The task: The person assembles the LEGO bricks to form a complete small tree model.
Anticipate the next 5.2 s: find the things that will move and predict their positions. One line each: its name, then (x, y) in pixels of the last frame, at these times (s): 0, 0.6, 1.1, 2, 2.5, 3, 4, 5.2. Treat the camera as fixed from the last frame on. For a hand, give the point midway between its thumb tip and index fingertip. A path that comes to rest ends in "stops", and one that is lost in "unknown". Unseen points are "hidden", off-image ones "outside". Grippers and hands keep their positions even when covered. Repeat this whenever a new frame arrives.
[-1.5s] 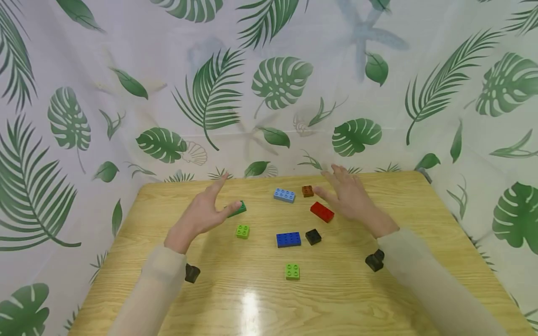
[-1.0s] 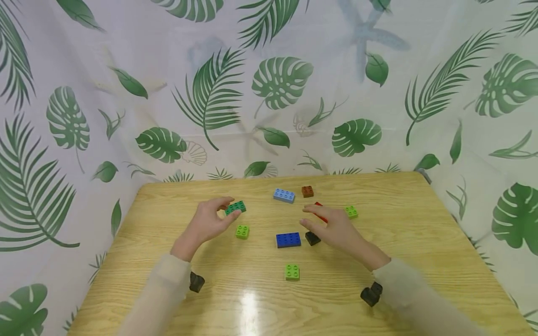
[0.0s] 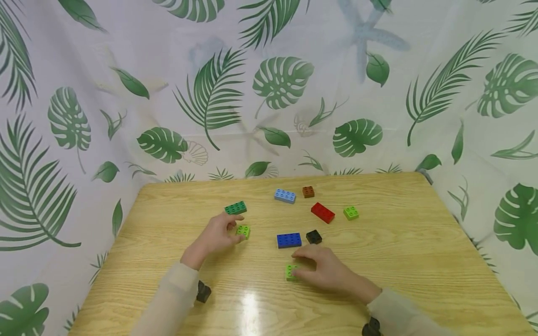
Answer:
lime green square brick: (243, 231) (243, 232) (245, 232) (271, 247) (284, 257) (290, 264) stops
left hand: (255, 223) (255, 227) (257, 229) (281, 243) (292, 252) (297, 260) stops

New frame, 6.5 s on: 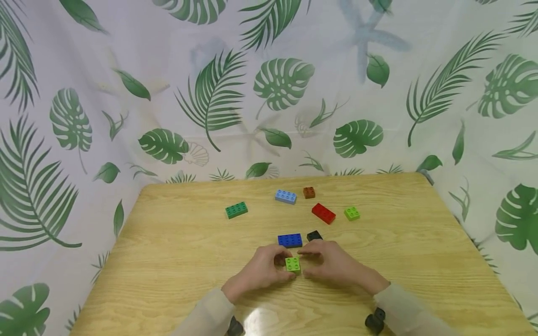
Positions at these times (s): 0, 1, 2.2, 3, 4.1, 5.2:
lime green square brick: (351, 214) (352, 213) (352, 212) (327, 221) (300, 250) (294, 260)
right hand: (306, 253) (352, 207) (352, 209) (330, 218) (305, 244) (299, 254)

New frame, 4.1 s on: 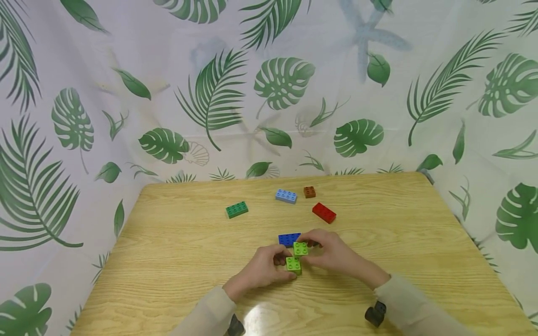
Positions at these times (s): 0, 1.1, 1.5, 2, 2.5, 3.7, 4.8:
lime green square brick: (301, 249) (295, 259) stops
right hand: (305, 244) (299, 253) stops

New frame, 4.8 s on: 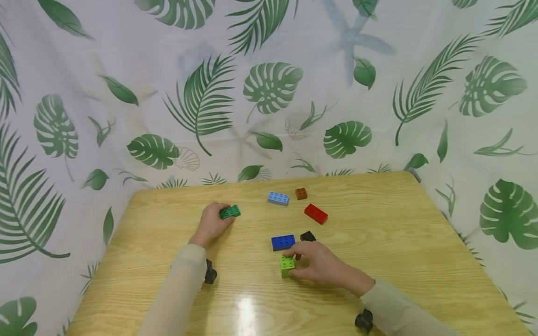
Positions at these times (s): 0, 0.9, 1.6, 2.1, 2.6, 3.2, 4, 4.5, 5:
dark green rectangular brick: (230, 212) (233, 216) (246, 226) (261, 242) (270, 253) (272, 257) stops
left hand: (244, 207) (249, 212) (261, 222) (275, 237) (282, 247) (284, 252) stops

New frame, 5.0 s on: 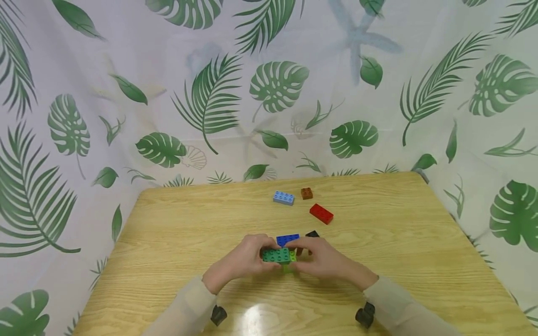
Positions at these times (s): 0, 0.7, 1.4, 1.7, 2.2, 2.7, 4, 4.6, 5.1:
red rectangular brick: (321, 214) (321, 212) (321, 211) (320, 213) (313, 217) (308, 229) (304, 253) stops
right hand: (294, 247) (319, 208) (323, 207) (322, 208) (314, 213) (309, 224) (304, 248) stops

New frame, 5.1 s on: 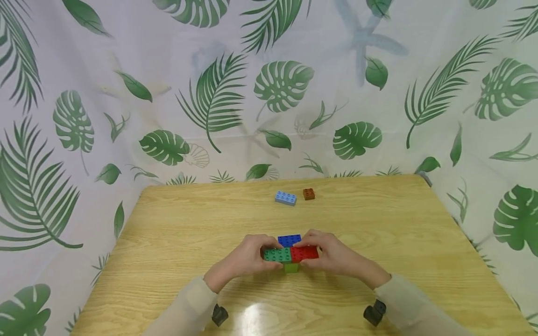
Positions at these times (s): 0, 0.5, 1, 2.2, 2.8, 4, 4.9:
left hand: (290, 251) (290, 251) (291, 250) (290, 229) (293, 233) (289, 230) (281, 232)

